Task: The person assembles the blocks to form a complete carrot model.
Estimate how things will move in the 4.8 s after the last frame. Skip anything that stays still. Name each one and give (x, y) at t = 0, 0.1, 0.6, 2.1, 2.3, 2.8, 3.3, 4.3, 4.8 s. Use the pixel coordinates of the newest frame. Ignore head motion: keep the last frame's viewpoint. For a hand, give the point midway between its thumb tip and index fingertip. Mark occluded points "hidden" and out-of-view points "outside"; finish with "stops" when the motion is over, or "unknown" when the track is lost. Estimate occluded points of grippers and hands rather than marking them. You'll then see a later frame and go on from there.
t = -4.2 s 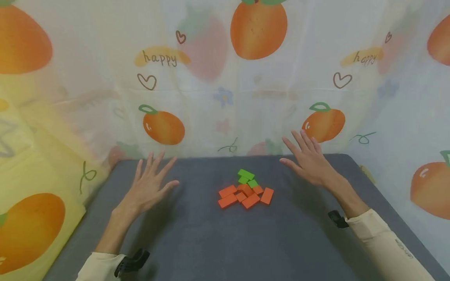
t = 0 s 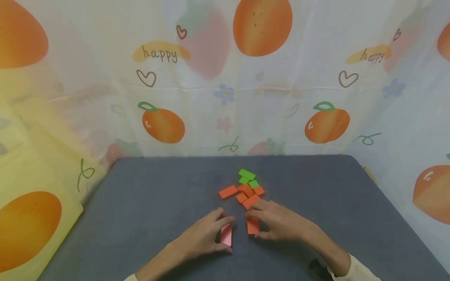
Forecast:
orange rectangular block: (226, 235) (229, 236) (231, 237) (235, 236) (234, 236) (236, 235) (236, 234) (239, 233) (239, 232)
orange rectangular block: (252, 225) (248, 233) (243, 236) (245, 235) (247, 232) stops
orange rectangular block: (251, 201) (251, 201) (251, 201) (251, 201) (251, 201) (257, 207) (264, 213) (260, 233) (260, 232)
left hand: (231, 234) (234, 235) (235, 234) (241, 229) (241, 227) (242, 227) (242, 235) (245, 229) (245, 227)
right hand: (246, 227) (242, 234) (239, 239) (237, 237) (239, 228) (250, 211) (256, 216) (246, 231) (246, 229)

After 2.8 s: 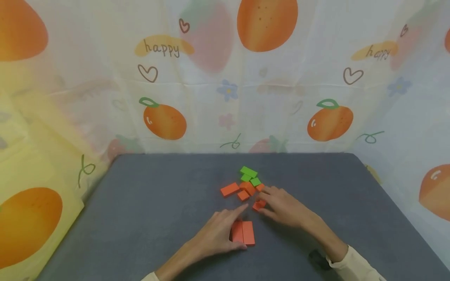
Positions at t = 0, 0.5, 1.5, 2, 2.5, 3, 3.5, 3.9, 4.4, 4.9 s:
orange rectangular block: (259, 205) (266, 211) (262, 231) (262, 230) stops
small orange square block: (243, 195) (243, 195) (243, 195) (243, 195) (243, 195) (243, 195) (243, 196) (252, 199) (256, 201) (259, 216)
left hand: (244, 225) (244, 233) (247, 227) (247, 225) (247, 225) (246, 223) (239, 241) stops
right hand: (252, 209) (258, 214) (247, 228) (248, 227) (247, 228) (246, 224) (239, 196) (246, 204) (251, 205) (255, 220)

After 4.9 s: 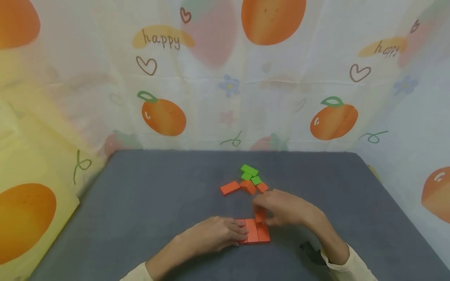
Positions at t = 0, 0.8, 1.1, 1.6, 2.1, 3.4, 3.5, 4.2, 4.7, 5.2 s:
small orange square block: (260, 216) (253, 243) (250, 254) (247, 250) stops

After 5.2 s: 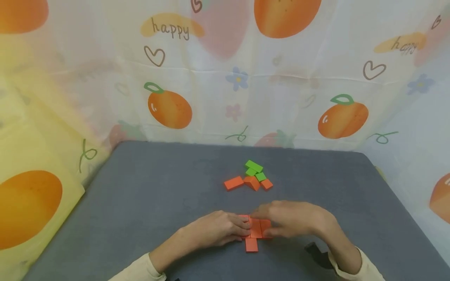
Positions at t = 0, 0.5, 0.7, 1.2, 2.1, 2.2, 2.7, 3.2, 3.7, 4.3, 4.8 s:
small orange square block: (267, 184) (276, 190) (278, 190) (275, 192) (276, 209) (275, 216) (266, 245) (263, 244) stops
right hand: (252, 227) (271, 198) (272, 196) (269, 196) (270, 213) (269, 220) (261, 246) (257, 244) (256, 246) (255, 246) (255, 241)

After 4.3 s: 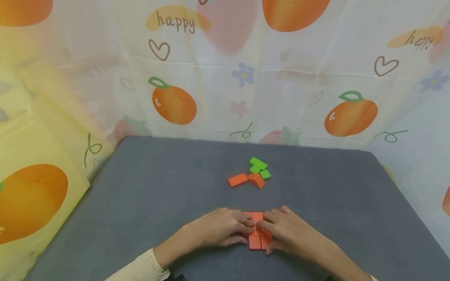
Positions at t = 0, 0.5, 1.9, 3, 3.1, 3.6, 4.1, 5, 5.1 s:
orange rectangular block: (238, 180) (238, 180) (237, 180) (242, 185) (245, 184) (260, 201) (264, 248) (261, 256) (261, 256)
right hand: (259, 244) (259, 239) (245, 187) (244, 185) (246, 186) (261, 205) (264, 249) (259, 279) (260, 279)

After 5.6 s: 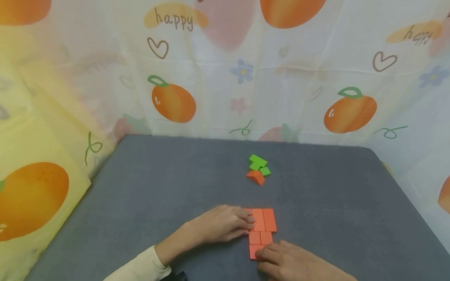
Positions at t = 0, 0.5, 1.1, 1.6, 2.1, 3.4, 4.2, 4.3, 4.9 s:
orange triangular block: (257, 177) (257, 177) (255, 178) (264, 188) (267, 187) (285, 190) (284, 196) (283, 201) (268, 260)
right hand: (256, 278) (256, 260) (254, 180) (260, 186) (266, 187) (282, 191) (277, 199) (275, 205) (263, 261)

